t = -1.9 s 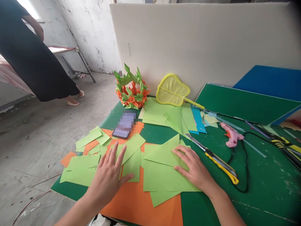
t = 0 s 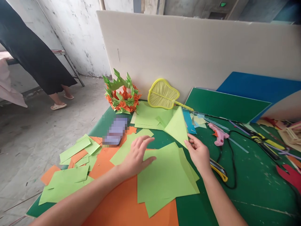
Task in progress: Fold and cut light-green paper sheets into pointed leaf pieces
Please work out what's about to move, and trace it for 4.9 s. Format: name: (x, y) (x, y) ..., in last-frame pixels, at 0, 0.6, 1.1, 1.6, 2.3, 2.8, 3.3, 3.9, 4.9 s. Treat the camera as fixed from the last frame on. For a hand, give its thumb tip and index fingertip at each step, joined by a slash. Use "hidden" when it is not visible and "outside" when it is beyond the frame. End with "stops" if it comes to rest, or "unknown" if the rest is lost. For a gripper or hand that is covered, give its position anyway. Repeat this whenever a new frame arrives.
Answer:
light-green paper sheet: (164, 177) (165, 172) (168, 178) (174, 155) (168, 162) (160, 161) (169, 161) (167, 146) (178, 144)
left hand: (154, 156)/(155, 139) (155, 167)/(161, 148) (152, 156)/(157, 146) (145, 139)/(138, 129) (151, 150)/(141, 134) (145, 142)/(140, 139) (159, 169)/(162, 148) (155, 151)/(148, 137) (157, 153)/(152, 144)
right hand: (186, 140)/(186, 135) (177, 155)/(176, 145) (180, 154)/(179, 146) (188, 147)/(191, 146) (186, 161)/(181, 160) (164, 178)/(162, 177) (164, 164)/(165, 163) (176, 154)/(181, 139) (174, 152)/(175, 140)

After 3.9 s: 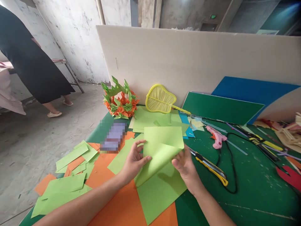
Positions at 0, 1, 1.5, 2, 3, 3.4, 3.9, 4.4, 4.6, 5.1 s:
light-green paper sheet: (160, 149) (172, 150) (171, 149) (171, 150) (166, 156) stops
left hand: (152, 156)/(145, 142) (155, 158)/(150, 149) (154, 158)/(149, 157) (155, 161)/(158, 157) (148, 163)/(152, 161) (147, 162)/(151, 163) (148, 164)/(151, 163) (144, 165)/(152, 165) (141, 166)/(152, 167) (141, 173)/(150, 168)
right hand: (173, 159)/(178, 143) (172, 156)/(173, 144) (172, 155)/(174, 143) (173, 154)/(175, 144) (160, 170)/(152, 160) (160, 172)/(152, 159) stops

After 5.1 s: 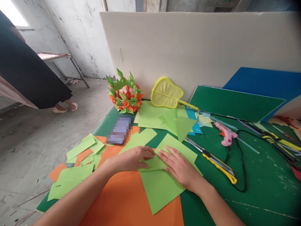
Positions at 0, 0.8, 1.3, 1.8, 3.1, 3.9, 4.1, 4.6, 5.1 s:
left hand: (147, 166)/(156, 162) (147, 171)/(157, 160) (147, 171)/(157, 160) (143, 170)/(157, 160) (141, 169)/(150, 161) (144, 162)/(151, 162) (146, 167)/(152, 161) (149, 167)/(155, 169) (151, 168)/(154, 168)

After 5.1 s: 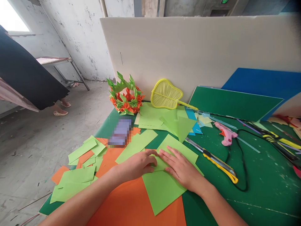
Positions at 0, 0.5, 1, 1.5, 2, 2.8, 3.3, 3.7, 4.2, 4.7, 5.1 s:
light-green paper sheet: (171, 151) (171, 151) (171, 151) (170, 155) (170, 156) (171, 158) (174, 148) (175, 146) (175, 163) (164, 164) (163, 163)
left hand: (153, 169)/(155, 169) (153, 168)/(156, 167) (149, 169)/(155, 168) (152, 170)/(161, 175) (132, 173)/(140, 183) (153, 175)/(156, 157) (155, 155)/(151, 155) (156, 155)/(150, 155) (146, 145)/(151, 146) (149, 146)/(155, 145) (150, 148)/(154, 144)
right hand: (165, 169)/(158, 153) (165, 171)/(158, 159) (165, 177)/(159, 173) (188, 165)/(204, 178) (188, 164)/(205, 176) (189, 152)/(186, 142) (198, 147)/(191, 138) (189, 150)/(191, 155) (193, 164)/(191, 160) (186, 168)/(177, 168) (184, 166)/(174, 167)

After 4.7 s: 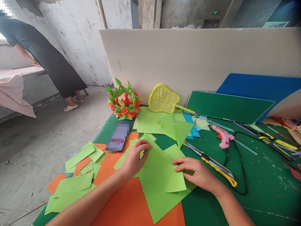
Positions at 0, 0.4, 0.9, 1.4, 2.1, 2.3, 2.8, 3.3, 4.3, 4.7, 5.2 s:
light-green paper sheet: (163, 169) (162, 168) (163, 167) (163, 168) (163, 169) (163, 168) (162, 168) (164, 169) (164, 166) (165, 160) (166, 160)
left hand: (147, 151)/(153, 149) (149, 153)/(152, 149) (147, 158)/(160, 153) (161, 164)/(162, 154) (162, 172)/(155, 144) (163, 168)/(153, 142) (159, 161)/(150, 142) (161, 160)/(167, 159) (157, 162)/(165, 164) (159, 164)/(162, 156) (158, 158)/(162, 159)
right hand: (185, 173)/(176, 173) (183, 171)/(173, 172) (182, 170)/(173, 172) (173, 181)/(167, 163) (172, 183)/(166, 162) (172, 182)/(166, 162) (173, 182)/(166, 162) (183, 172)/(175, 170) (176, 171)/(180, 176) (173, 160)/(180, 166) (172, 158)/(179, 164)

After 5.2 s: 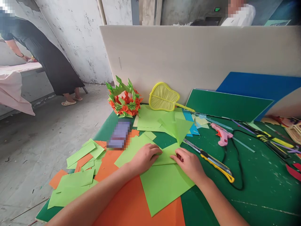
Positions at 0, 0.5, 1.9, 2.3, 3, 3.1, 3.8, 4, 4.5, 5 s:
left hand: (158, 155)/(162, 155) (159, 153)/(162, 156) (151, 153)/(157, 159) (156, 155)/(160, 157) (158, 160)/(160, 156) (158, 160)/(160, 157) (158, 159)/(160, 157) (157, 159)/(160, 157) (156, 157)/(160, 157) (157, 160)/(160, 156)
right hand: (172, 155)/(178, 161) (174, 154)/(174, 151) (174, 163)/(169, 162) (175, 163)/(167, 162) (170, 169)/(162, 163) (168, 170)/(161, 163) (160, 173)/(153, 165) (158, 174)/(150, 165) (154, 173)/(148, 167) (174, 164)/(179, 173)

